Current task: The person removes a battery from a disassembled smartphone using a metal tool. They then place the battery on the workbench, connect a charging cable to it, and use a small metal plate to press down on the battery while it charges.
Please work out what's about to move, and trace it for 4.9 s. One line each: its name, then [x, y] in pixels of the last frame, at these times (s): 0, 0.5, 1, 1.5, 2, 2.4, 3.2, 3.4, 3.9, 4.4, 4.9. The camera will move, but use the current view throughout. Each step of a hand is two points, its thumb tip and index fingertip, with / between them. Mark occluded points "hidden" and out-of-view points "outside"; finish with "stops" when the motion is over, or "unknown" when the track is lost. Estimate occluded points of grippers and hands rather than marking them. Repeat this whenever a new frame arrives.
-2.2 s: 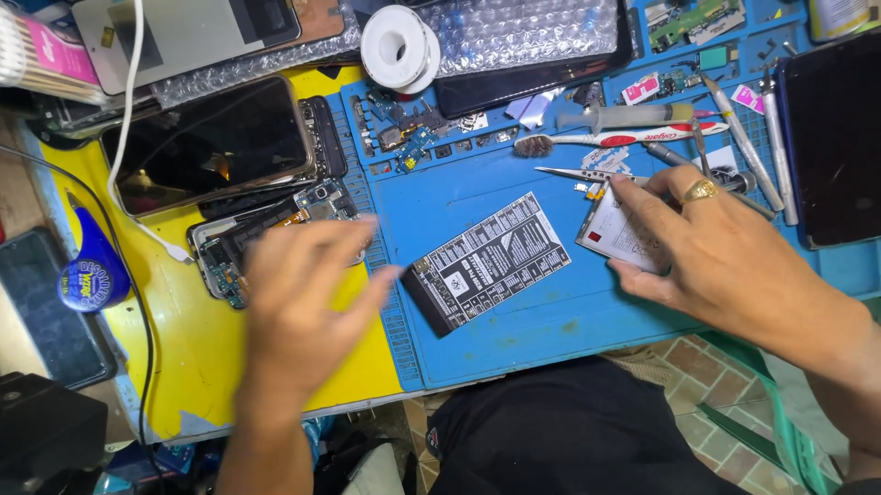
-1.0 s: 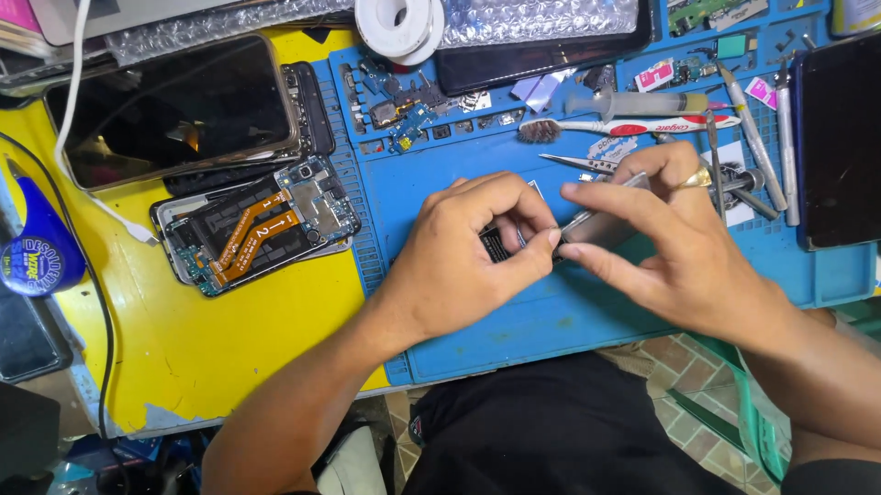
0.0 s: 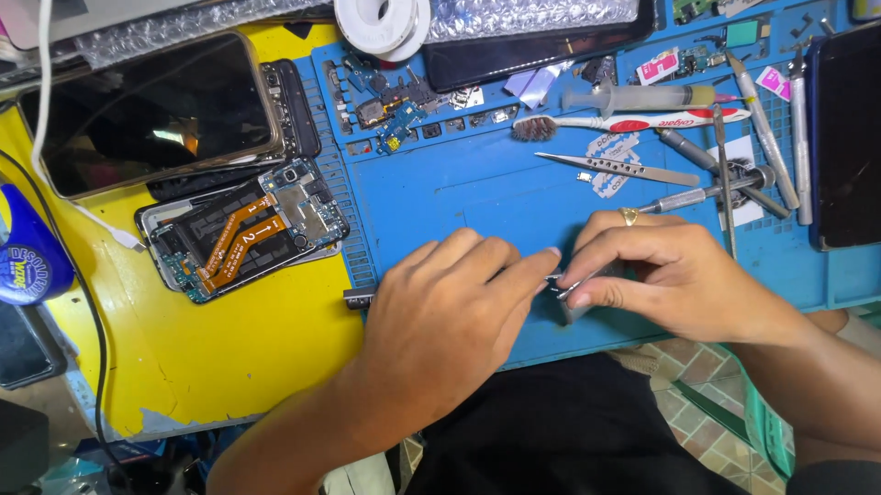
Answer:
silver phone battery: [589, 296] [587, 288] [589, 288] [587, 288] [577, 279] [573, 245] [564, 241] [563, 239] [600, 216] [631, 197] [661, 194]
black battery charging board with white print: [452, 289] [458, 284] [460, 280] [462, 279] [448, 272] [458, 275] [433, 289] [429, 298] [482, 216] [511, 209] [538, 215]
white charging cable: [38, 154] [38, 154] [38, 154] [38, 154] [38, 154] [38, 154] [38, 154] [38, 154] [38, 154] [38, 161] [101, 190]
left hand: [537, 274]/[548, 264] [552, 291]/[553, 262] [558, 294]/[556, 264] [557, 296]/[553, 278] [546, 282]/[534, 282] [521, 205]/[511, 236] [522, 211]/[512, 189] [508, 217]/[501, 185] [335, 421]/[362, 388] [126, 253]/[105, 221] [252, 301]/[256, 286]
right hand: [575, 302]/[562, 285] [576, 301]/[563, 280] [575, 303]/[561, 281] [576, 307]/[562, 284] [571, 288]/[565, 264] [562, 227]/[565, 201] [534, 220]/[536, 202] [530, 213]/[523, 190] [574, 174]/[577, 136] [604, 158]/[605, 120] [631, 154]/[628, 120]

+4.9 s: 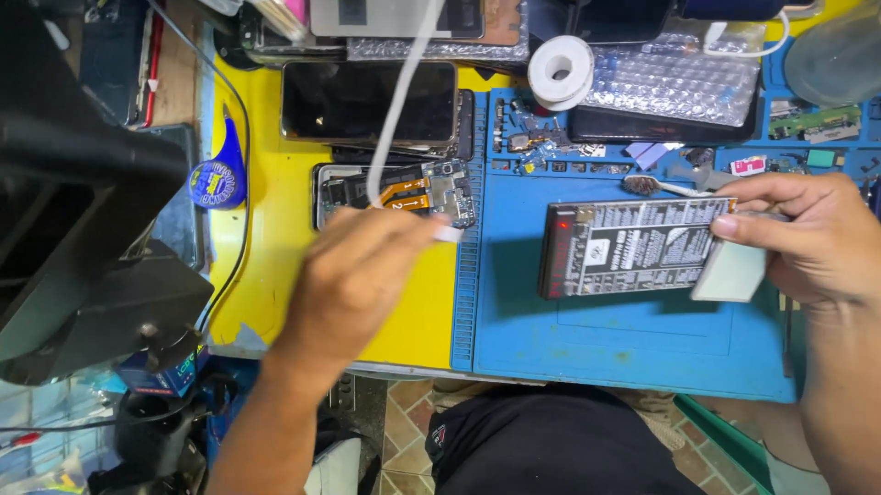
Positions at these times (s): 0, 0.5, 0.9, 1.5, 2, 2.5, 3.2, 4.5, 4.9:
silver phone battery: [734, 264] [737, 266] [734, 266] [736, 263] [737, 260] [736, 259] [727, 258] [708, 239] [695, 242]
black battery charging board with white print: [633, 247] [637, 250] [634, 247] [637, 248] [640, 246] [641, 246] [632, 241] [635, 197] [614, 197]
white charging cable: [391, 124] [457, 119] [464, 106] [466, 110] [476, 105] [472, 107] [475, 102] [470, 101] [477, 89]
left hand: [426, 235]/[442, 221] [527, 207]/[530, 212] [529, 201]/[536, 213] [534, 227]/[539, 224] [536, 220]/[554, 220] [535, 224]/[551, 216] [536, 215]/[542, 204] [565, 192]/[571, 165] [556, 191]/[558, 166]
right hand: [715, 225]/[716, 199] [718, 226]/[719, 202] [718, 227]/[719, 199] [720, 228]/[721, 197] [728, 227]/[731, 193] [725, 228]/[733, 197] [715, 230]/[724, 198] [711, 203]/[725, 173] [698, 211]/[702, 176]

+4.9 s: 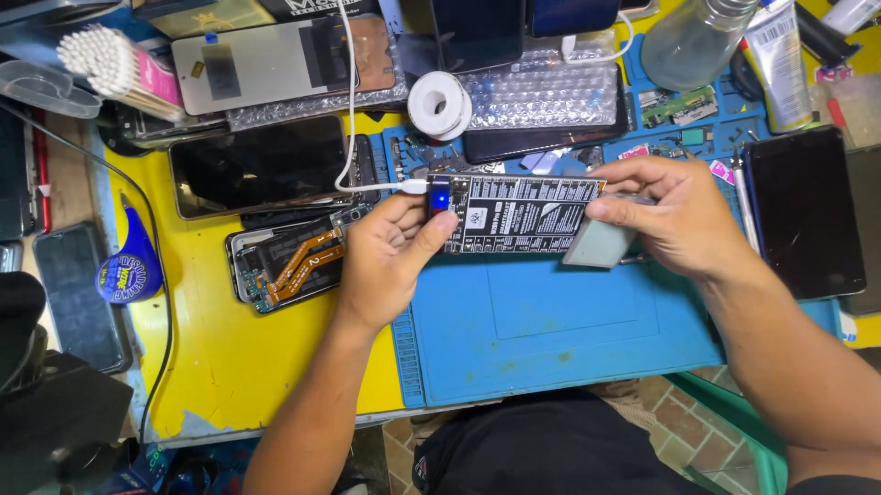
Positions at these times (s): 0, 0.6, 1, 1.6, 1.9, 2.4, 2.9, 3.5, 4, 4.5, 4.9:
silver phone battery: [603, 237] [628, 195] [637, 201] [647, 199] [634, 175] [606, 182] [601, 185] [606, 183] [606, 183] [606, 183] [609, 194]
black battery charging board with white print: [512, 214] [527, 194] [538, 201] [546, 194] [535, 163] [506, 178] [505, 180] [502, 181] [504, 182] [505, 189] [506, 197]
white charging cable: [350, 144] [358, 151] [368, 119] [334, 117] [306, 102] [273, 95] stops
left hand: [450, 223]/[450, 197] [360, 173]/[354, 191] [360, 97]/[350, 89] [268, 42]/[254, 22] [160, 24]/outside [394, 139]/[391, 115] [463, 228]/[467, 150] [463, 227]/[468, 146] [462, 229]/[466, 148] [463, 235]/[464, 149] [470, 244]/[467, 150]
right hand: [592, 211]/[590, 176] [593, 174]/[591, 144] [604, 184]/[601, 151] [613, 174]/[611, 147] [601, 141]/[605, 115] [573, 161]/[572, 128] [573, 171]/[570, 125] [630, 237]/[630, 229] [609, 253]/[578, 235] [626, 239]/[623, 225] [628, 244]/[615, 148]

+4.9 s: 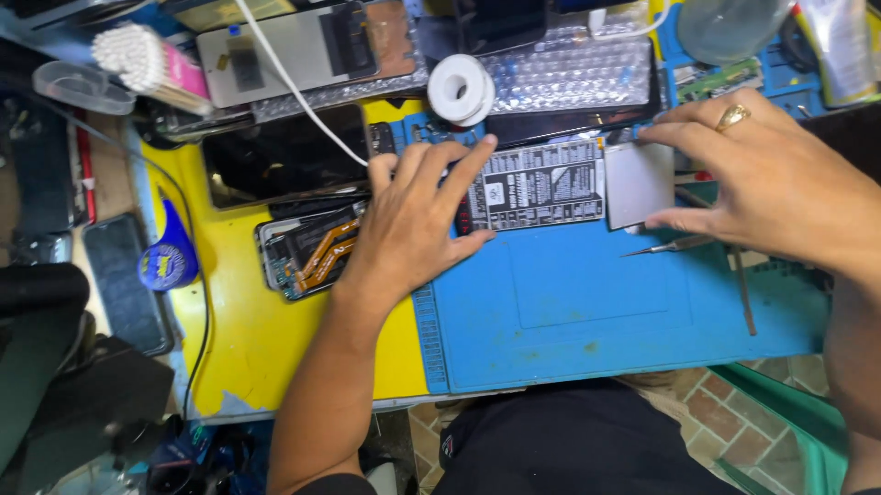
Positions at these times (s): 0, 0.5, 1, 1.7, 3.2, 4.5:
silver phone battery: [640, 183] [636, 167] [642, 165] [649, 186] stops
black smartphone with blue edge: [847, 144] [847, 144] [847, 144] [847, 144] outside outside
left hand: [493, 236]/[490, 141] [506, 241]/[494, 139] [528, 233]/[538, 226] [525, 225]/[500, 278] [494, 203]/[456, 255] [473, 180]/[441, 230]
right hand: [660, 235]/[647, 133] [561, 233]/[588, 228] [606, 185]/[649, 224] [637, 170]/[695, 213] outside outside

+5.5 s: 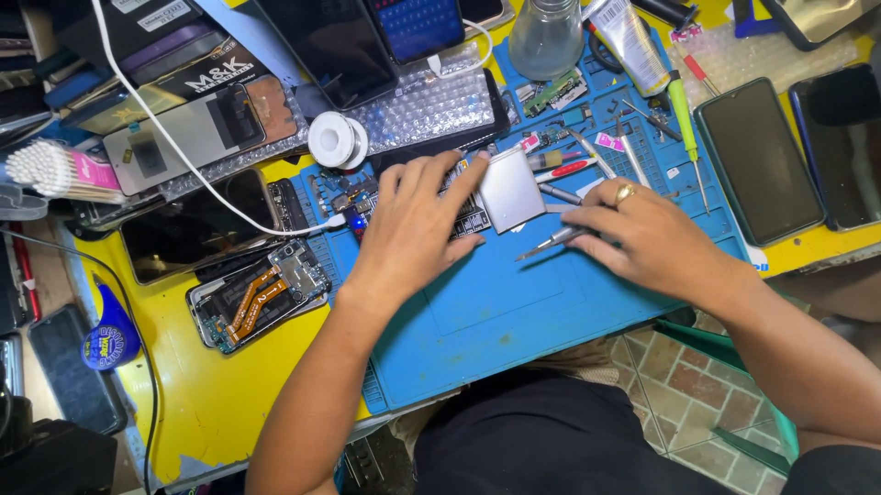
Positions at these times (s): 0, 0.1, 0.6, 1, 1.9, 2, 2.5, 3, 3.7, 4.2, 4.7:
silver phone battery: [509, 190] [509, 190] [509, 190] [509, 190] [514, 201] [512, 200] [510, 199] [474, 258] [486, 285] [478, 288] [478, 288]
black battery charging board with white print: [427, 209] [427, 209] [427, 209] [427, 209] [433, 220] [433, 220] [430, 223] [431, 220] [426, 219] [411, 225] [386, 212]
flat metal pry tool: [606, 227] [561, 229] [537, 196] [535, 173] [618, 158] [603, 123] hidden hidden hidden hidden hidden
bunch of tools with syringe and tweezers: [553, 161] [553, 161] [553, 161] [553, 161] [553, 161] [553, 161] [558, 170] [566, 141] [612, 56] [537, 97] [541, 123]
red and white toothbrush: [553, 172] [553, 172] [553, 172] [553, 172] [553, 172] [553, 172] [550, 191] [550, 169] [527, 164] [527, 164] [505, 160]
left hand: [472, 239]/[486, 158] [463, 242]/[464, 155] [456, 240]/[449, 163] [479, 247]/[468, 160] [507, 172]/[512, 169] [504, 171]/[509, 167] [502, 175]/[507, 162] [464, 229]/[476, 218] [478, 248]/[480, 234] [418, 259]/[411, 191] [398, 249]/[374, 184]
right hand: [571, 238]/[566, 221] [563, 218]/[565, 202] [535, 207]/[543, 186] [537, 190]/[541, 184] [622, 170]/[611, 160] [611, 141]/[608, 133] [548, 208]/[558, 175] [590, 182]/[592, 135] [607, 91]/[603, 67] [543, 111]/[563, 85] [512, 202]/[495, 176]

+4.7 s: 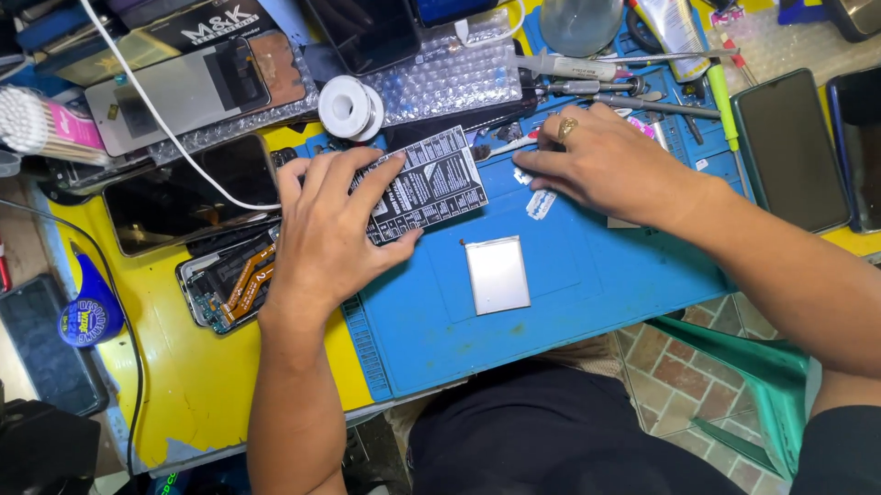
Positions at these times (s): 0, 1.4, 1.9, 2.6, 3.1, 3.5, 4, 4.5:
silver phone battery: [497, 275] [497, 284] [531, 223] [522, 226] stops
black battery charging board with white print: [406, 190] [416, 213] [422, 222] [427, 222] [424, 224] [424, 224] [420, 223] [427, 227]
left hand: [417, 230]/[397, 158] [433, 225]/[425, 179] [452, 204]/[472, 184] [476, 209]/[478, 186] [476, 208]/[481, 187] [477, 208]/[478, 205] [470, 198]/[474, 217] [476, 207]/[485, 192]
right hand: [536, 186]/[519, 158] [505, 322]/[495, 247] [528, 220]/[535, 206] [523, 225]/[523, 206] stops

